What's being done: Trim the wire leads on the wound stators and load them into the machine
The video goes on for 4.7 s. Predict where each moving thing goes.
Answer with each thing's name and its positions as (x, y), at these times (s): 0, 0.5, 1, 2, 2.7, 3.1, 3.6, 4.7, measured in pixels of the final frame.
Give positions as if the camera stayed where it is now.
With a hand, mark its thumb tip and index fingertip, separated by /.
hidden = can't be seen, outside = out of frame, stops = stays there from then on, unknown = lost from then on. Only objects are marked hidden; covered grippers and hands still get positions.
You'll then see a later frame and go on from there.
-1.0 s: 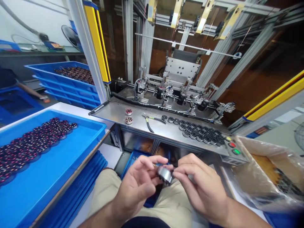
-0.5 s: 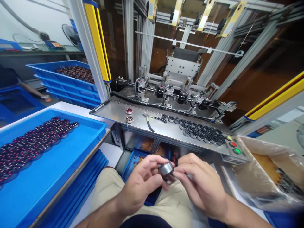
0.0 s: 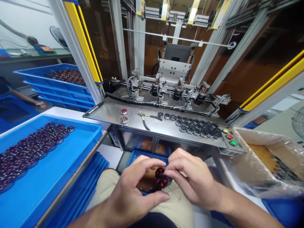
stator with red windings: (162, 177) (167, 189) (161, 172) (155, 181) (154, 186) (125, 176) (113, 167) (114, 164)
left hand: (166, 193)/(164, 166) (166, 207)/(169, 178) (159, 179)/(166, 171) (150, 194)/(158, 191) (146, 191)/(154, 176) (124, 187)/(126, 160) (109, 177)/(112, 155) (116, 170)/(116, 157)
right hand: (169, 171)/(167, 176) (185, 186)/(179, 188) (184, 212)/(180, 200) (187, 167)/(184, 163) (163, 183)/(162, 187) (159, 135)/(160, 135) (142, 125)/(145, 117) (146, 118)/(147, 119)

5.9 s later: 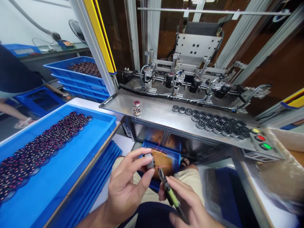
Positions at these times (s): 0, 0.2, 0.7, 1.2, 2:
stator with red windings: (150, 161) (150, 162) (149, 164) (153, 171) (151, 173)
left hand: (148, 172)/(151, 160) (148, 172)/(151, 161) (148, 174)/(151, 163) (150, 180)/(154, 170) (147, 182)/(138, 168)
right hand: (176, 216)/(169, 180) (174, 216)/(168, 181) (172, 206)/(163, 178) (178, 211)/(165, 175) (178, 213)/(166, 179)

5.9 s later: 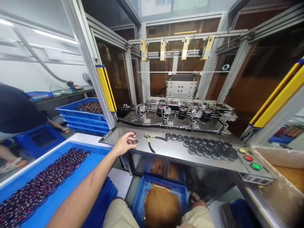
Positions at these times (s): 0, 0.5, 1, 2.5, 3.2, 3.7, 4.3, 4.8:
stator with copper windings: (135, 142) (152, 200) (161, 205) (163, 213) (164, 208) (161, 199) (160, 206) (161, 210)
left hand: (137, 142)/(135, 135) (151, 210)/(132, 181) (160, 218)/(139, 180) outside/(149, 186) (162, 220)/(158, 186) (166, 210)/(162, 187) (167, 221)/(163, 196) (166, 221)/(162, 197)

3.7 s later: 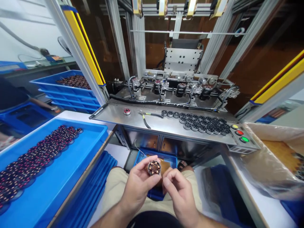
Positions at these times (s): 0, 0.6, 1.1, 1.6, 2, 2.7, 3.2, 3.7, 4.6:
stator with copper windings: (154, 168) (153, 174) (154, 177) (154, 185) (151, 186) (147, 185) (146, 188) (148, 196) (142, 191)
left hand: (159, 177)/(156, 158) (160, 185)/(157, 166) (159, 185)/(155, 166) (158, 192)/(158, 179) (158, 189)/(157, 184) (152, 186)/(152, 182) (153, 192)/(154, 188) (157, 201)/(157, 192) (149, 190)/(150, 184)
right hand: (167, 177)/(168, 188) (167, 176)/(166, 184) (167, 181)/(166, 183) (172, 177)/(169, 181) (163, 179)/(163, 182) (166, 189)/(162, 194) (170, 197)/(166, 200) (155, 213)/(149, 202) (158, 193)/(151, 196)

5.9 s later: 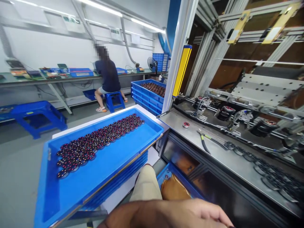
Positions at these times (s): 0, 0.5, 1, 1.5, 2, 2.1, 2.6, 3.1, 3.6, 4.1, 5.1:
stator with copper windings: hidden outside outside outside outside outside (276, 227) (270, 220) (269, 219) (258, 208) (257, 220)

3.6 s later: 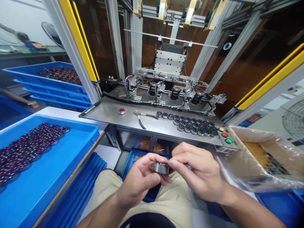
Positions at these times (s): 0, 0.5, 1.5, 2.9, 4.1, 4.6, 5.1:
stator with copper windings: (161, 168) (157, 163) (161, 170) (142, 169) (138, 175) (138, 174) (142, 177)
left hand: (160, 176)/(166, 165) (157, 175)/(156, 159) (166, 184)/(162, 161) (146, 191)/(140, 163) (144, 185)/(139, 164) (143, 182)/(144, 166) (147, 186)/(147, 168)
right hand: (173, 162)/(170, 169) (162, 174)/(168, 187) (169, 178)/(174, 161) (147, 181)/(148, 181) (151, 189)/(150, 195) (164, 176)/(160, 165) (153, 189)/(146, 186)

